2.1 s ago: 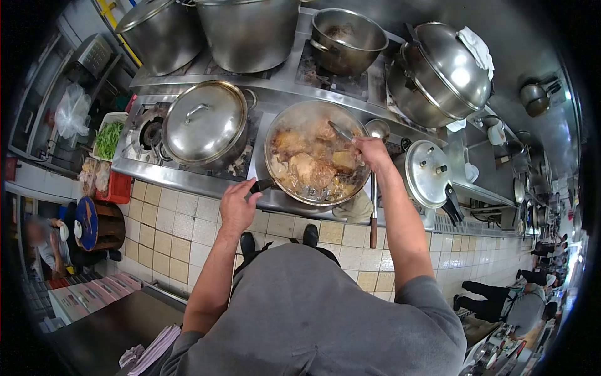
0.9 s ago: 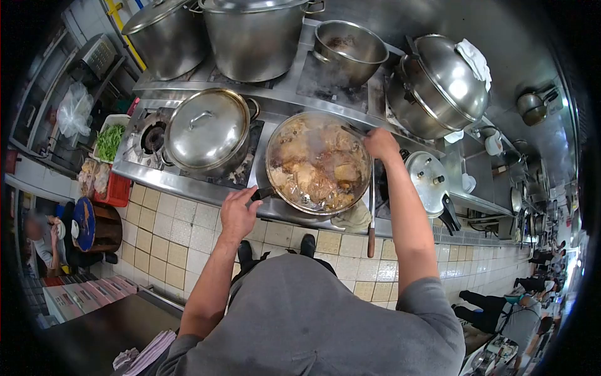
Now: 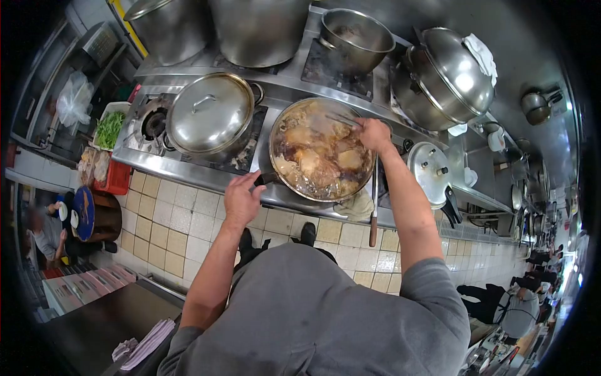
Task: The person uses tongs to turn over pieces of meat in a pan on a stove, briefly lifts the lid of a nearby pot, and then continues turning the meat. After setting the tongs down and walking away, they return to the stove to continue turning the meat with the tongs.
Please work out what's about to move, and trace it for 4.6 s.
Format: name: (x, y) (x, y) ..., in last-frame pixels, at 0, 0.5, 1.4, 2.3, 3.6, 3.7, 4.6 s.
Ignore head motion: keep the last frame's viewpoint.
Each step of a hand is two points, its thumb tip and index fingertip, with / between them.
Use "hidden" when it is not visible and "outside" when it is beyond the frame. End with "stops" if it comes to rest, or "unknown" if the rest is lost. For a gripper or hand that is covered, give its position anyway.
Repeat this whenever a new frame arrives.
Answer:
metal tongs: (345, 120) (351, 122) (358, 133) (295, 144) (323, 142) (325, 138) (318, 147)
right hand: (355, 126)/(355, 120) (364, 129)/(363, 121) (371, 139)/(373, 136) (307, 154)/(308, 154) (334, 149)/(340, 148) (336, 145)/(341, 146) (322, 150)/(333, 154)

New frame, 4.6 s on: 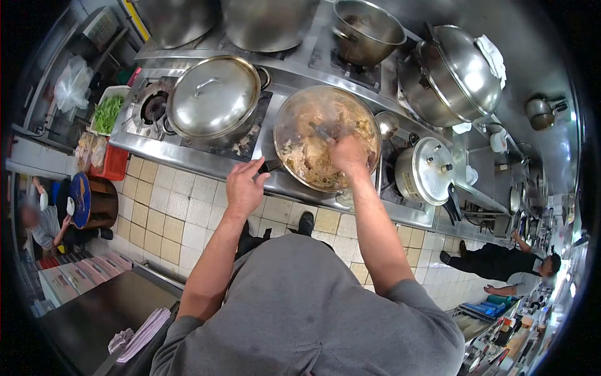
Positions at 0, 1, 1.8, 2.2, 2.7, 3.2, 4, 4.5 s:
metal tongs: (325, 135) (334, 126) (343, 180) (341, 183) (341, 179) (349, 172) (352, 175) (333, 171)
broad browned piece of meat: (319, 159) (319, 159) (319, 159) (336, 161) (328, 155) (326, 152) (332, 151) (331, 152)
right hand: (329, 139)/(340, 144) (345, 128)/(348, 126) (356, 192)/(358, 182) (352, 198)/(354, 187) (348, 192)/(353, 180) (360, 184)/(358, 182) (358, 188)/(360, 192) (338, 181)/(346, 184)

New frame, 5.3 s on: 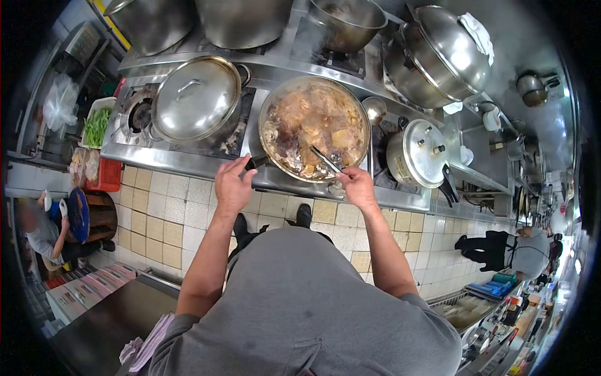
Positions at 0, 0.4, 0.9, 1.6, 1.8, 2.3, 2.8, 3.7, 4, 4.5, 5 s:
metal tongs: (326, 160) (342, 158) (343, 164) (360, 146) (370, 144) (356, 147) (359, 150) (361, 154) (359, 144) (353, 145) (361, 143)
thick browned piece of meat: (343, 115) (343, 115) (343, 115) (343, 115) (343, 115) (346, 129) (346, 128) (348, 134) (349, 135) (343, 130) (344, 136)
right hand: (338, 173)/(340, 175) (351, 171)/(353, 175) (354, 173)/(358, 174) (367, 159)/(374, 160) (378, 154)/(385, 155) (365, 158)/(370, 156) (371, 164)/(374, 157) (374, 166)/(379, 162) (376, 151)/(375, 149) (366, 157)/(369, 158) (371, 152)/(371, 153)

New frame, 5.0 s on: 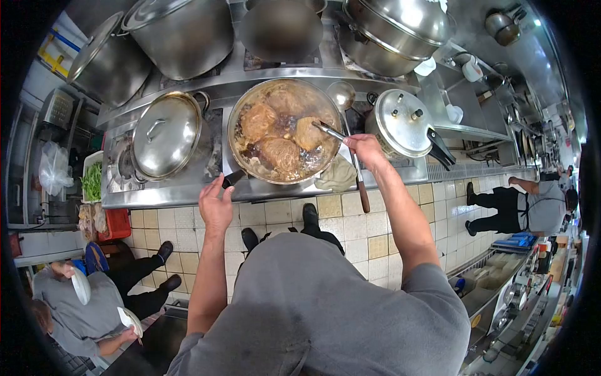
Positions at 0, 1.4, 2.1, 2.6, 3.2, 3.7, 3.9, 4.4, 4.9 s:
metal tongs: (331, 132) (308, 121) (327, 146) (310, 116) (325, 138) (329, 136) (328, 131) (323, 138) (325, 153)
right hand: (343, 137)/(344, 139) (325, 118)/(328, 114) (343, 158)/(345, 149) (326, 116)/(332, 115) (340, 143)/(343, 142) (340, 146)/(343, 143) (340, 140)/(342, 137) (339, 150)/(341, 144) (342, 164)/(342, 155)

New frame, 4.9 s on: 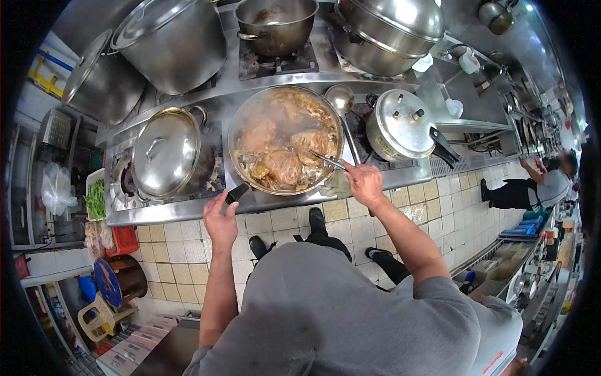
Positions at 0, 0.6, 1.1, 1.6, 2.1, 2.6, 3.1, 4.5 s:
metal tongs: (328, 161) (323, 161) (315, 165) (335, 137) (340, 135) (328, 141) (339, 155) (331, 130)
right hand: (346, 171)/(345, 162) (341, 173)/(340, 170) (323, 169)/(328, 166) (345, 147)/(349, 146) (353, 143)/(355, 138) (340, 151)/(339, 142) (344, 159)/(343, 150) (343, 140)/(344, 135)

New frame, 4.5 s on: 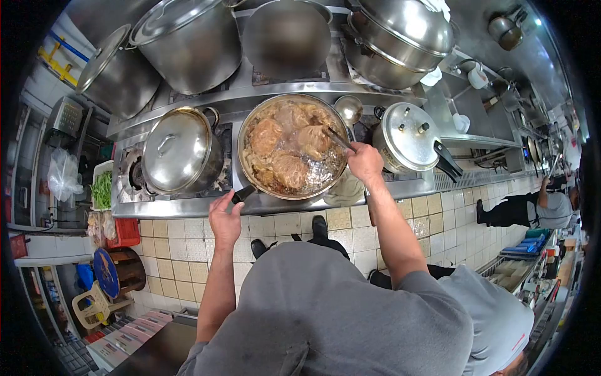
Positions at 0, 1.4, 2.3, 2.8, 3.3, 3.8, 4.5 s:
metal tongs: (338, 139) (332, 148) (338, 177) (345, 145) (316, 137) (318, 137) (331, 156)
thick browned piece of meat: (313, 141) (305, 146) (316, 154) (316, 146) (309, 144) (309, 142) (315, 142)
right hand: (348, 149)/(350, 144) (341, 159)/(345, 156) (348, 192)/(350, 182) (362, 143)/(362, 137) (330, 134)/(332, 128) (329, 142)/(334, 143) (339, 166)/(341, 161)

